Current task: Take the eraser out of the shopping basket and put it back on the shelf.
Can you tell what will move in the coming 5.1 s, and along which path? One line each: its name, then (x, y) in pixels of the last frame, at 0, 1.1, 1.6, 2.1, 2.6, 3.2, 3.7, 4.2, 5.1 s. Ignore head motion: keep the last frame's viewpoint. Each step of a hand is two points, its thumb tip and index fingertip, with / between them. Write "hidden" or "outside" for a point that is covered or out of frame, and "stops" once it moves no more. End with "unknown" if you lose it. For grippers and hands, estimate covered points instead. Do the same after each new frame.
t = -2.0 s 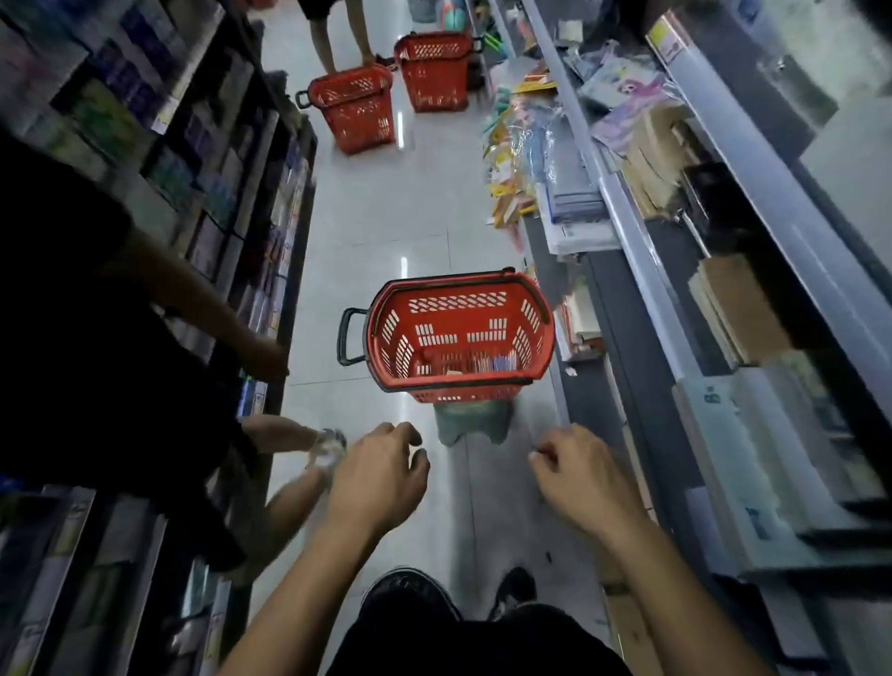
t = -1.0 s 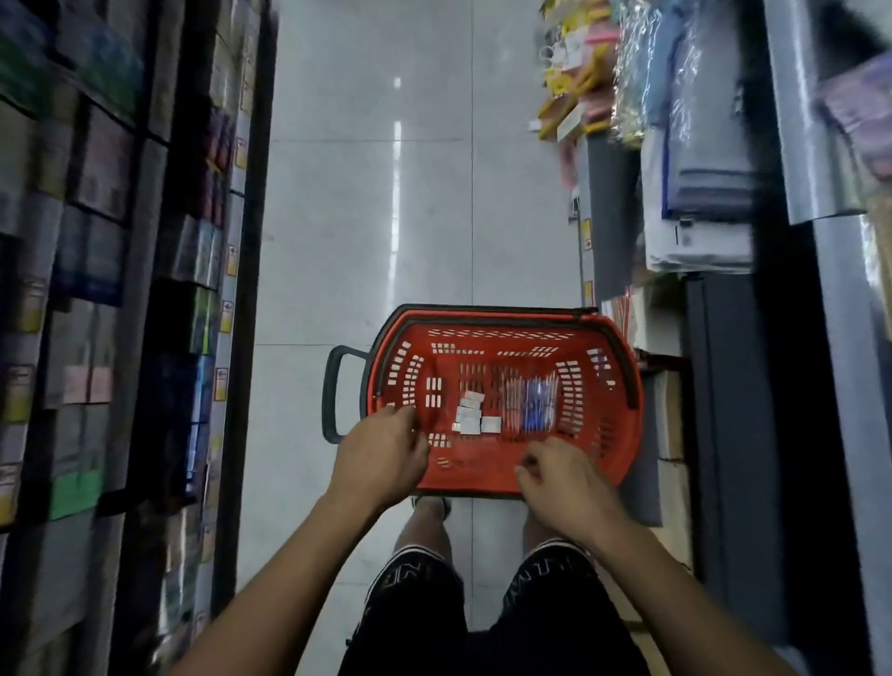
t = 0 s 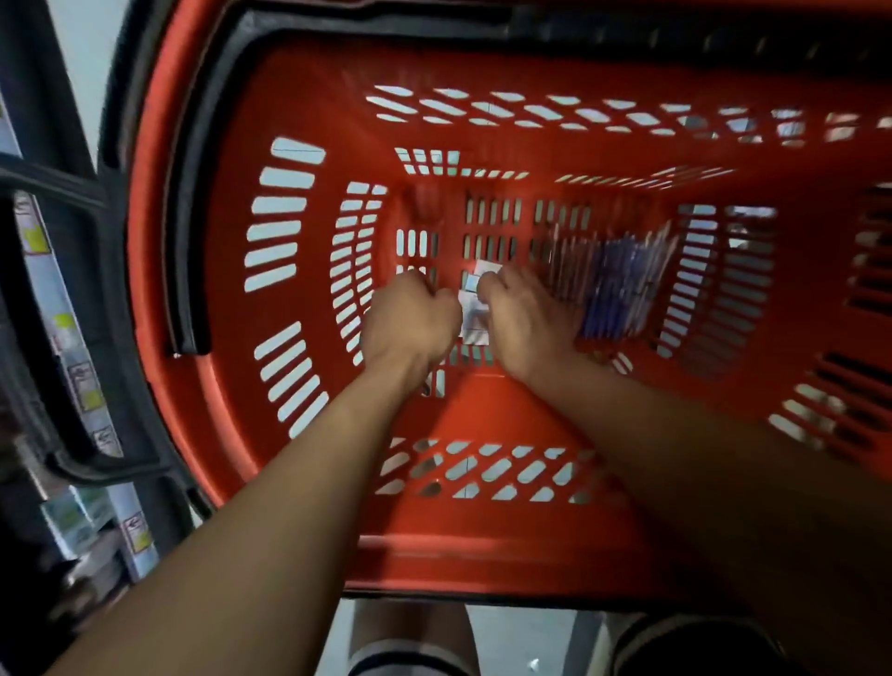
small white wrapped eraser: hidden hidden hidden hidden hidden hidden hidden (479, 278) (512, 277)
small white wrapped eraser: hidden hidden hidden hidden hidden hidden (450, 301) (411, 278) (413, 284)
small white wrapped eraser: hidden hidden hidden hidden (475, 310) (446, 296) hidden hidden hidden
small white wrapped eraser: hidden hidden (478, 294) (447, 300) hidden hidden hidden hidden hidden
left hand: (439, 295)/(441, 311) (434, 285)/(454, 278) (431, 290)/(447, 285) (429, 269)/(465, 286) (429, 281)/(445, 284) (422, 239)/(475, 267) (434, 237)/(449, 274) (445, 244)/(446, 279) (489, 245)/(472, 273)
right hand: (497, 314)/(490, 298) (485, 280)/(497, 272) (491, 299)/(482, 271) (458, 304)/(459, 292) (483, 318)/(486, 291) (460, 298)/(456, 289) (455, 317)/(458, 295) (500, 297)/(493, 281) (509, 287)/(514, 282)

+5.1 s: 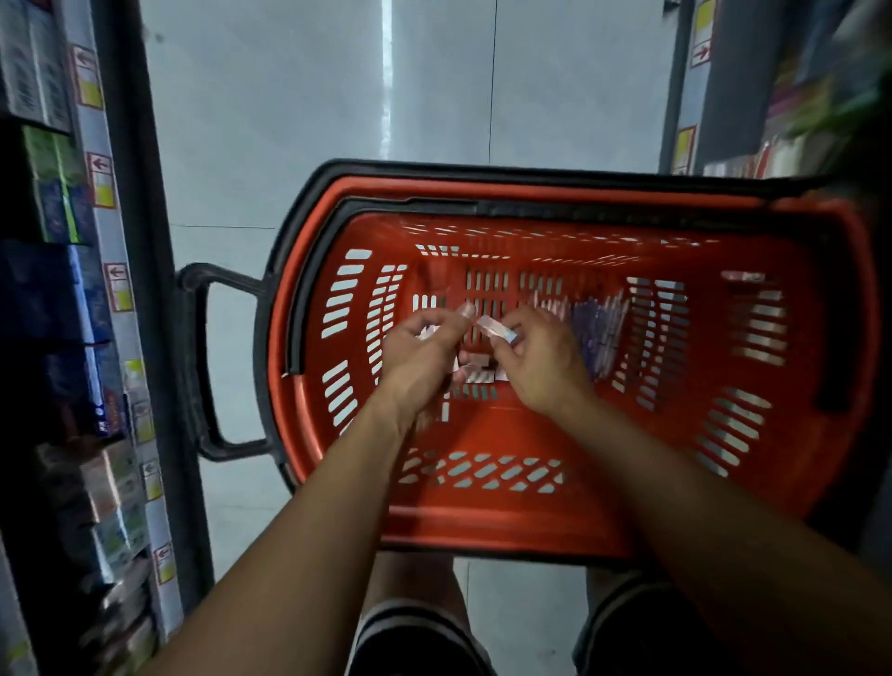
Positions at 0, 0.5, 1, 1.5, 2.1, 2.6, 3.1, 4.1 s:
small white wrapped eraser: (496, 329) (477, 521) hidden hidden hidden hidden hidden hidden
small white wrapped eraser: (428, 332) (223, 601) hidden hidden hidden hidden hidden hidden
left hand: (477, 307)/(466, 325) (391, 589)/(362, 607) unknown
right hand: (494, 336)/(498, 332) (482, 559)/(498, 526) unknown

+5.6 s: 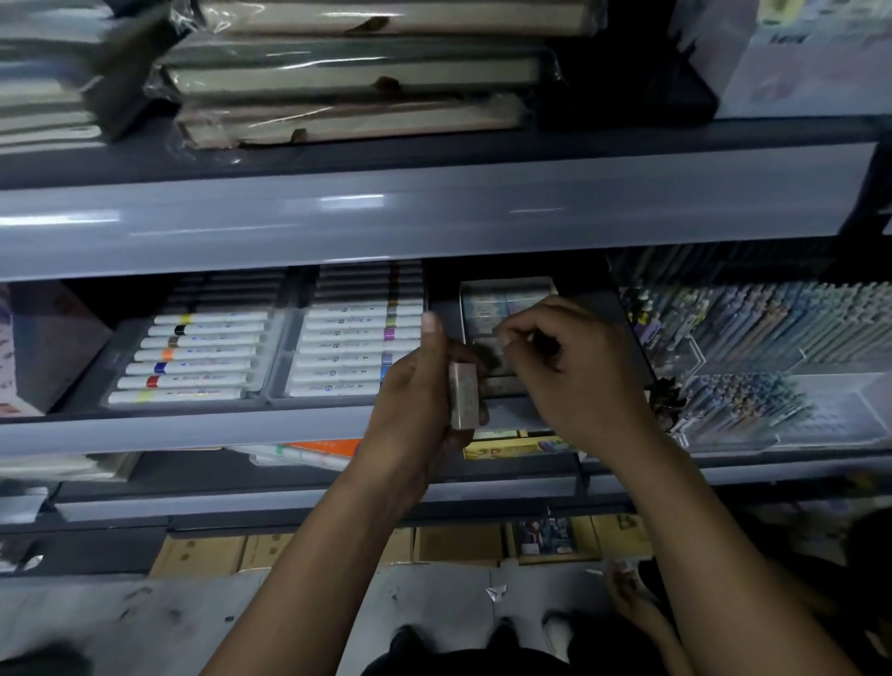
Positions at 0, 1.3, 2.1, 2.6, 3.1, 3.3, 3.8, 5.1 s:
small white wrapped eraser: (464, 394) (524, 333) hidden hidden hidden hidden hidden hidden
small white wrapped eraser: hidden hidden hidden (463, 384) (488, 359) (507, 343) (551, 316) hidden
small white wrapped eraser: hidden hidden hidden hidden (419, 368) (426, 372) (449, 384) (461, 381)
left hand: (435, 312)/(488, 371) (484, 370)/(484, 377) (483, 371)/(482, 380) (446, 370)/(478, 354) (457, 352)/(467, 348) (449, 356)/(467, 356) (465, 378)/(477, 377) (463, 373)/(483, 349)
right hand: (507, 335)/(503, 337) (527, 351)/(514, 311) (496, 344)/(496, 347) (502, 337)/(498, 341) (487, 370)/(480, 347) (516, 350)/(505, 331) (542, 331)/(533, 298) (520, 343)/(514, 348)

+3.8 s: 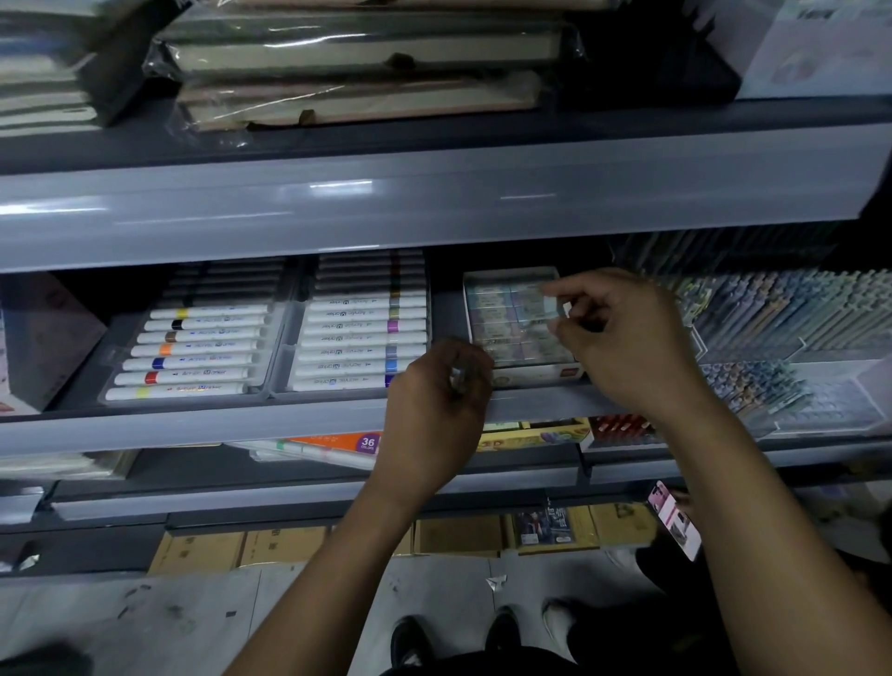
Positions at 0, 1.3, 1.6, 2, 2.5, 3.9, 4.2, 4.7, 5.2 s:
small white wrapped eraser: (457, 376) (470, 373) (476, 363) (479, 363) (516, 348) (505, 346) hidden hidden hidden
small white wrapped eraser: hidden hidden (464, 395) (467, 397) (449, 367) (445, 377) (447, 378) (450, 386) (488, 362)
left hand: (473, 370)/(486, 368) (472, 365)/(492, 340) (471, 371)/(492, 327) (469, 375)/(501, 324) (488, 343)/(499, 319) (469, 374)/(483, 371) (469, 375)/(482, 373) (445, 359)/(478, 324) (474, 330)/(494, 350)
right hand: (551, 321)/(542, 288) (530, 334)/(524, 339) (480, 386)/(485, 359) (499, 379)/(492, 359) (539, 337)/(517, 333) (500, 354)/(498, 345) (495, 351)/(508, 351) (522, 332)/(514, 333) (521, 331)/(512, 341)

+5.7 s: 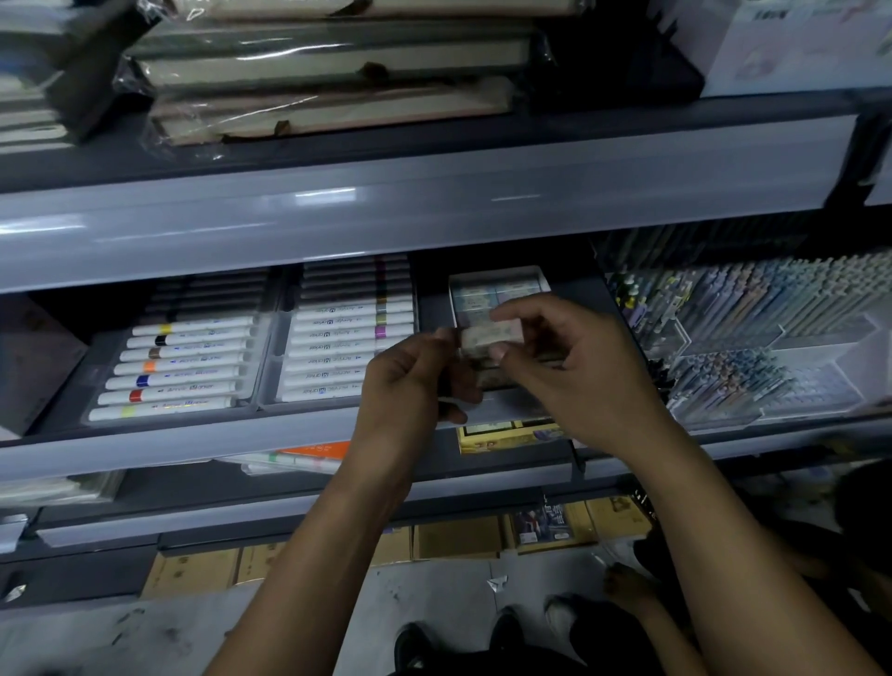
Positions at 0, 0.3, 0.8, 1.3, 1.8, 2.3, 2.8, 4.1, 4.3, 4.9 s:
small white wrapped eraser: (492, 337) (527, 316) (538, 333) (527, 346) (527, 346) (527, 346) hidden hidden hidden hidden
left hand: (441, 336)/(474, 352) (454, 374)/(472, 367) (459, 380)/(473, 373) (460, 381)/(472, 373) (443, 381)/(466, 377) (338, 476)/(354, 482) outside outside outside outside
right hand: (497, 347)/(492, 318) (529, 325)/(533, 297) (532, 343)/(519, 313) (534, 345)/(528, 341) (541, 329)/(534, 331) (409, 425)/(408, 425) (139, 655)/(141, 652) outside outside outside

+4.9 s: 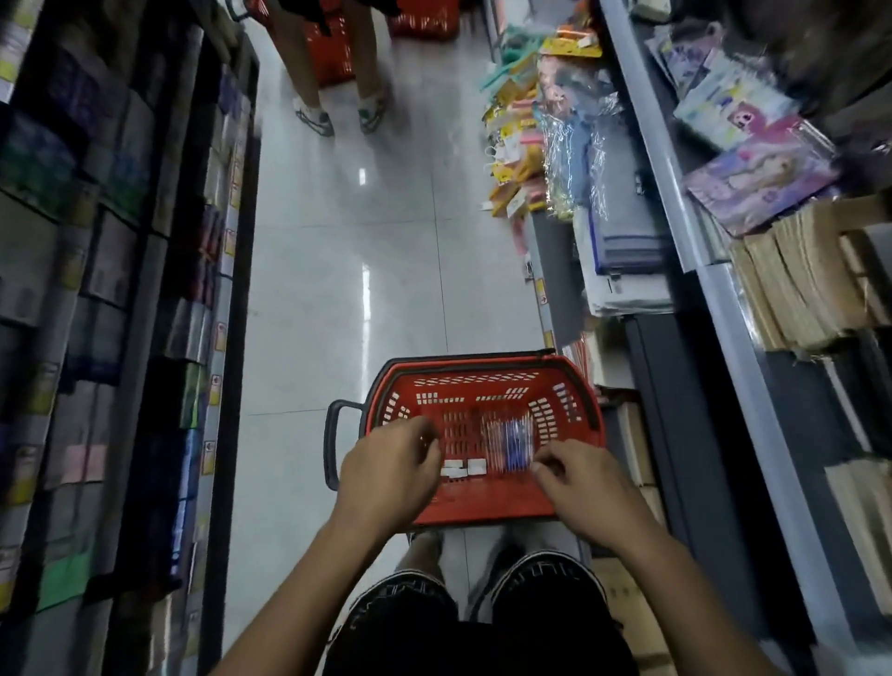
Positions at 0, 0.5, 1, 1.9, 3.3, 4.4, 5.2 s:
bunch of small white erasers: (461, 468) (461, 468) (461, 468) (448, 464) (444, 459) stops
left hand: (433, 437)/(430, 444) (439, 424)/(442, 432) (427, 454)/(436, 457) (424, 454)/(426, 458) (433, 451)/(441, 450) (435, 450)/(442, 453) (436, 446)/(448, 460)
right hand: (531, 464)/(532, 470) (495, 449)/(490, 451) (463, 463)/(459, 460) (454, 458)/(450, 451) (471, 455)/(469, 448) (480, 457)/(475, 462) (440, 454)/(441, 451)

